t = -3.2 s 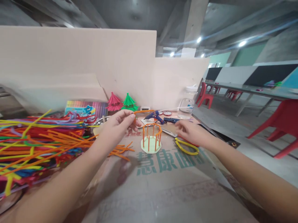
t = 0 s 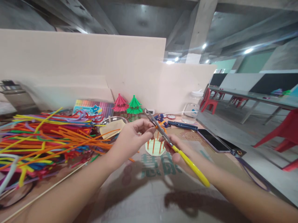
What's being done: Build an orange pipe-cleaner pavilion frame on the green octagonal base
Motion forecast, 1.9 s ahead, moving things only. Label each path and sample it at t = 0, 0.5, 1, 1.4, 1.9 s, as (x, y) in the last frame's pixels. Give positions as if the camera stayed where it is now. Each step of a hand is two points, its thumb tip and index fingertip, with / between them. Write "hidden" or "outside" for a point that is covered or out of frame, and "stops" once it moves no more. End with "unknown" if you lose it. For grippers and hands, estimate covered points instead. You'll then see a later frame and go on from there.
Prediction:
yellow-handled scissors: (175, 148) (181, 135) hidden hidden hidden
short orange pipe cleaner piece: (159, 126) (153, 125) (156, 128) (159, 128) (160, 127)
left hand: (155, 130)/(153, 133) (151, 122)/(148, 124) (153, 132)/(156, 132) (156, 135)/(160, 124) (158, 139)/(159, 129)
right hand: (169, 157)/(159, 142) (170, 138)/(169, 133) unknown

